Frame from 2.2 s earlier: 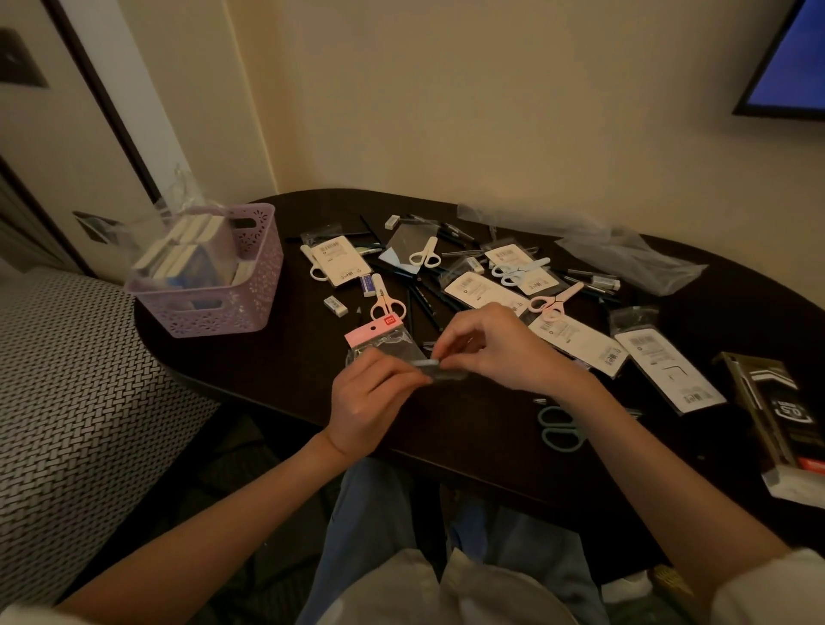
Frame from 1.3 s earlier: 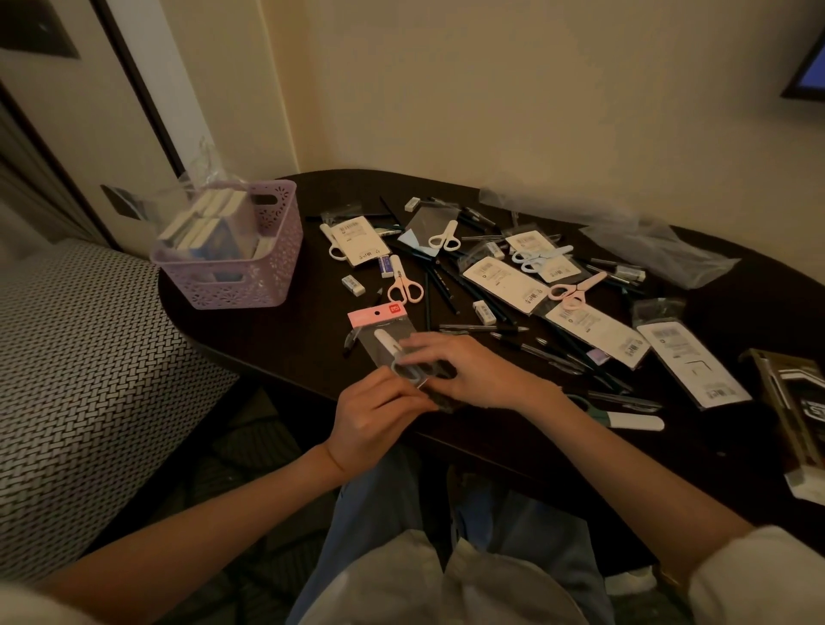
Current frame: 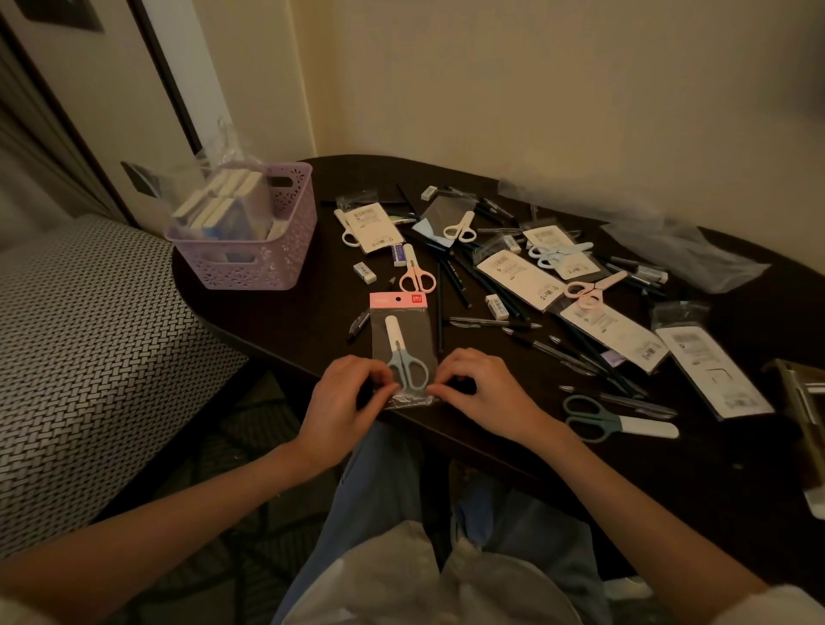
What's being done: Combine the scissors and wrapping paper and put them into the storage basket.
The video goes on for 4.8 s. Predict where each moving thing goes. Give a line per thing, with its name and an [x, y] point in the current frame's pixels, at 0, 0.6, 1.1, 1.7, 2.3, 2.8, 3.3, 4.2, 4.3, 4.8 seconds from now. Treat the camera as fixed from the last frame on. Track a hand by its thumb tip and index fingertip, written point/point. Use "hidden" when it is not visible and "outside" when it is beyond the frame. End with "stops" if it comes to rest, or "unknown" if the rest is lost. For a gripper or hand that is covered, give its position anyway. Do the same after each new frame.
blue-handled scissors with white cap: [401, 354] [401, 352] [407, 334] [416, 295] [420, 219] [375, 218] [308, 158] [286, 179] [282, 171] [276, 169]
clear sleeve with pink header: [402, 345] [405, 343] [407, 321] [411, 300] [418, 228] [365, 221] [301, 159] [291, 180] [287, 175] [274, 164]
left hand: [395, 387]/[393, 375] [374, 418]/[398, 395] [397, 360]/[407, 345] [401, 283]/[403, 278] [415, 170]/[416, 153] [332, 147]/[339, 132] [268, 198]/[272, 202] [284, 183]/[275, 167] [279, 176]/[271, 161] [266, 186]/[266, 148]
right hand: [429, 391]/[427, 389] [422, 400]/[416, 389] [426, 366]/[422, 353] [439, 295]/[434, 283] [437, 186]/[439, 185] [393, 183]/[393, 181] [346, 149]/[343, 153] [271, 199]/[275, 198] [270, 189]/[273, 194] [278, 197]/[276, 200]

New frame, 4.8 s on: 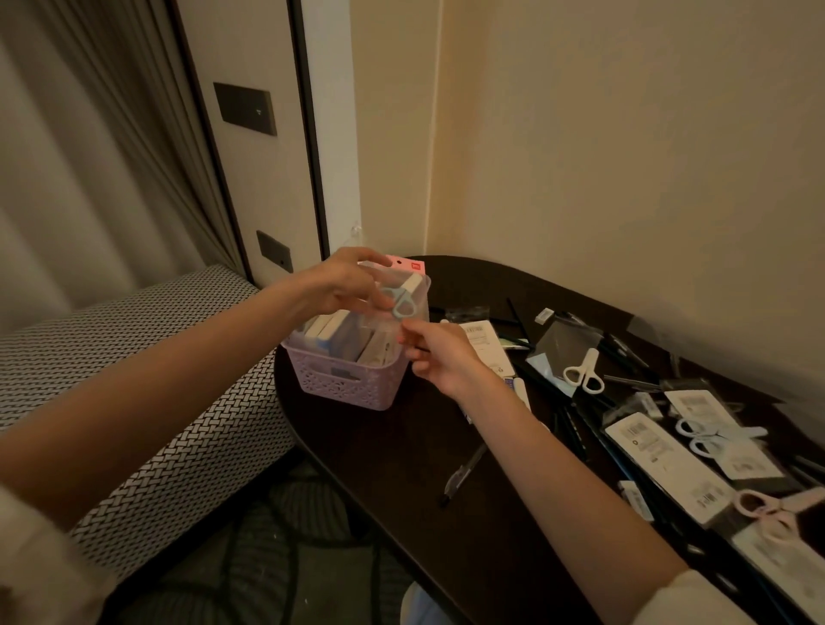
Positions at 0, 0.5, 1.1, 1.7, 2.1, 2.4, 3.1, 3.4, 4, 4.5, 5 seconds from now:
blue-handled scissors with white cap: [404, 295] [393, 320] [387, 346] hidden hidden hidden hidden hidden hidden hidden hidden
clear sleeve with pink header: [404, 290] [401, 300] [394, 326] [408, 322] [389, 324] stops
pink-handled scissors with white cap: [522, 396] [522, 396] [522, 396] [522, 396] [522, 396] [526, 414] [529, 412] [529, 406] [613, 371] [632, 373] [672, 382]
scissors wrapper with white barcode card: [485, 347] [485, 347] [485, 347] [485, 347] [485, 347] [485, 347] [485, 347] [485, 347] [485, 349] [465, 331] [566, 398]
left hand: [390, 310]/[397, 270] [379, 320]/[389, 303] [376, 329]/[376, 332] [401, 305]/[414, 298] [512, 407]/[516, 391] [529, 449]/[528, 432] [529, 414]/[533, 409] [538, 401]/[539, 390] [489, 353]/[452, 343] [482, 351]/[455, 344] [554, 419]/[547, 389]
right hand: [400, 324]/[397, 329] [392, 362]/[391, 354] [398, 365]/[384, 357] [510, 375]/[509, 339] [644, 455]/[641, 423] [673, 483]/[668, 455] [549, 449]/[568, 382] [548, 420]/[538, 410] [657, 378]/[647, 367] [681, 381]/[670, 368] [738, 392]/[724, 378]

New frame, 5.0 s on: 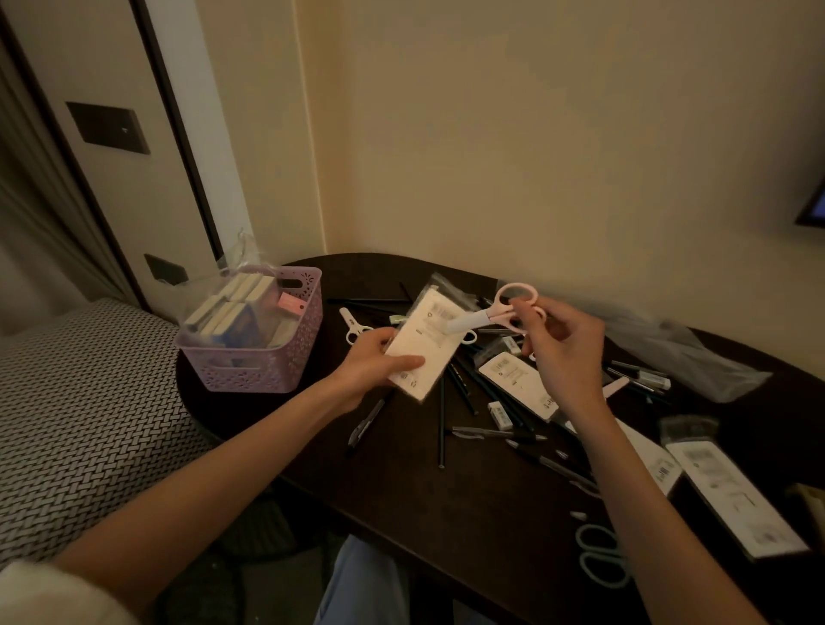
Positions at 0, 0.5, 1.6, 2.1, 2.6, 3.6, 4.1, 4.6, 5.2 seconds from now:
pink-handled scissors with white cap: [496, 312] [512, 323] [484, 356] [468, 357] [458, 355] hidden hidden hidden hidden
scissors wrapper with white barcode card: [427, 340] [424, 400] [433, 420] [432, 425] [432, 419] [437, 421] [434, 429] [432, 445] [419, 439]
left hand: [421, 359]/[417, 339] [419, 434]/[449, 388] [431, 364]/[472, 401] [427, 358]/[474, 401] [423, 350]/[472, 384] [424, 352]/[475, 388] [423, 359]/[471, 395] [445, 401]/[468, 417] [408, 362]/[452, 405]
right hand: [519, 303]/[510, 295] [536, 311]/[522, 304] [493, 339]/[487, 338] [471, 365]/[467, 344] [474, 357]/[476, 351] [483, 345]/[493, 323] [475, 357]/[485, 330] [469, 370]/[462, 363] [439, 400]/[433, 391]

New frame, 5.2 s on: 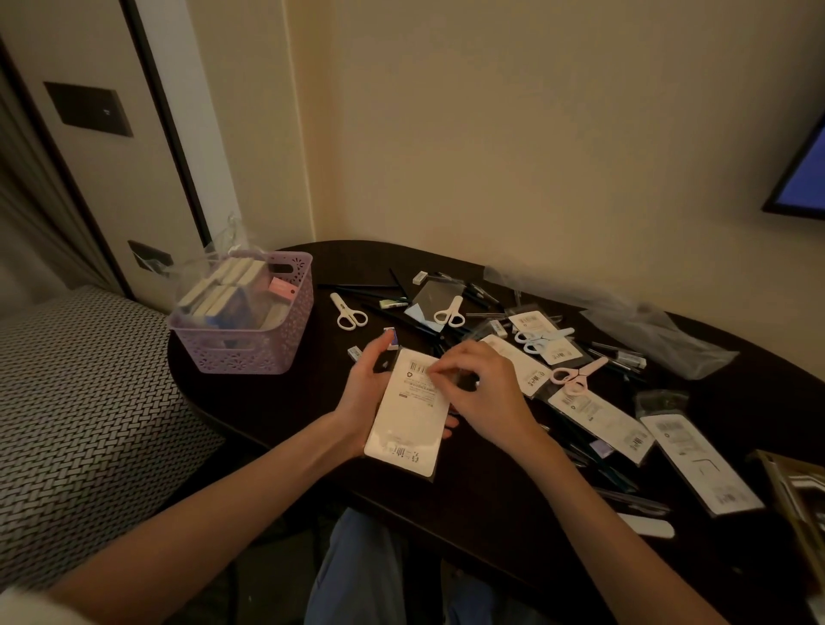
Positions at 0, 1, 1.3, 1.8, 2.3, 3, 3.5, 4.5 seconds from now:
scissors wrapper with white barcode card: [410, 412] [378, 386] [349, 376] [317, 311] [281, 254] [275, 311] [278, 315] [270, 315]
left hand: [400, 339]/[442, 380] [380, 340]/[380, 341] [340, 334]/[342, 338] [301, 309]/[303, 282] [261, 250]/[268, 243] [264, 313]/[260, 318] [266, 286]/[273, 284] [413, 319]/[422, 316]
right hand: [429, 374]/[424, 367] [401, 342]/[406, 341] [364, 344]/[364, 329] [328, 306]/[321, 293] [334, 315]/[334, 284] [344, 370]/[340, 345] [383, 359]/[382, 334] [451, 322]/[446, 304]

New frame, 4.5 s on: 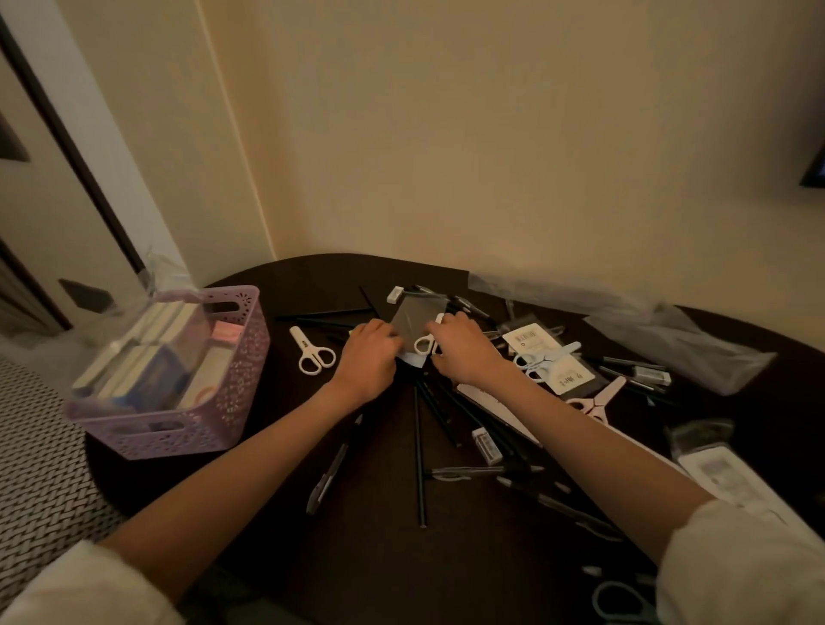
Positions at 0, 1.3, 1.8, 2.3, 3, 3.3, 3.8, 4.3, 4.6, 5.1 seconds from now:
white scissors with cap: [431, 338] [482, 400] [485, 434] [461, 478] [474, 508] [549, 389] [507, 429] [518, 432] [507, 434] [495, 479]
clear sleeve with light blue header: [415, 325] [484, 401] [486, 452] [464, 485] [429, 509] [401, 543] [409, 591] [403, 601] [417, 605] [417, 621]
left hand: [390, 353]/[402, 347] [457, 476]/[461, 459] [431, 426]/[420, 400] [427, 410]/[422, 364] [414, 427]/[400, 387] [409, 447]/[409, 410] [432, 494]/[442, 431] [435, 505]/[456, 433] [443, 508]/[460, 427] [453, 518]/[478, 438]
right hand: [437, 352]/[428, 329] [513, 357]/[491, 377] [500, 419]/[496, 432] [478, 457]/[467, 462] [475, 470]/[473, 478] [600, 361]/[583, 372] [552, 357]/[533, 389] [572, 349]/[549, 381] [560, 351]/[536, 377] [523, 384]/[513, 427]

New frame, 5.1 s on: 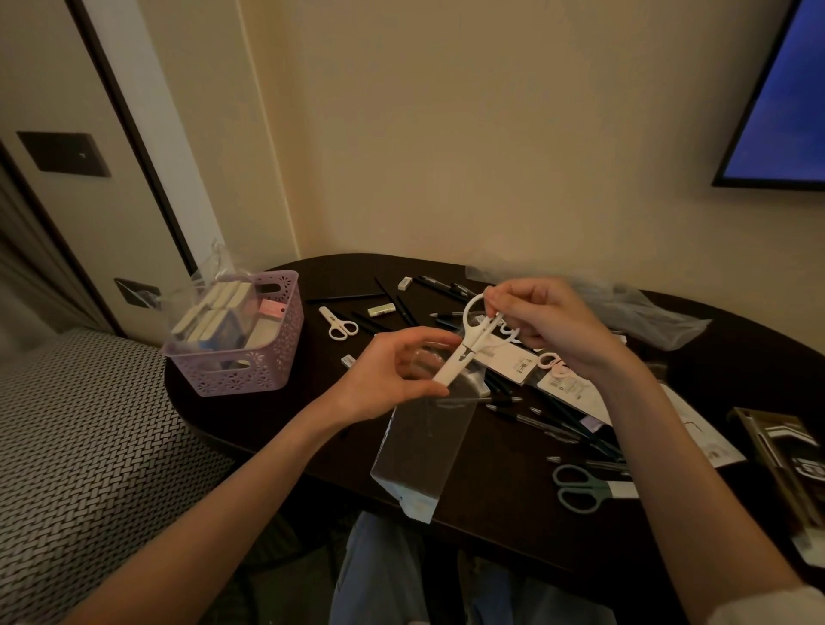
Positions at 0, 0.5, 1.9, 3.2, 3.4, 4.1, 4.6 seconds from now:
white scissors with cap: [470, 345] [476, 343] [487, 340] [463, 403] [451, 407] stops
clear sleeve with light blue header: [424, 437] [427, 428] [452, 462] [441, 461] [442, 451] [453, 422] [452, 418]
left hand: [447, 387]/[462, 333] [417, 343]/[429, 330] [456, 399]/[470, 361] [451, 401]/[456, 357] [450, 395]/[454, 344] [445, 364]/[447, 329] [433, 357]/[436, 326]
right hand: [487, 290]/[481, 317] [490, 288]/[488, 312] [500, 281]/[489, 297] [454, 361]/[454, 358] [447, 359]/[448, 354] [481, 338]/[487, 328] [467, 355]/[465, 348]

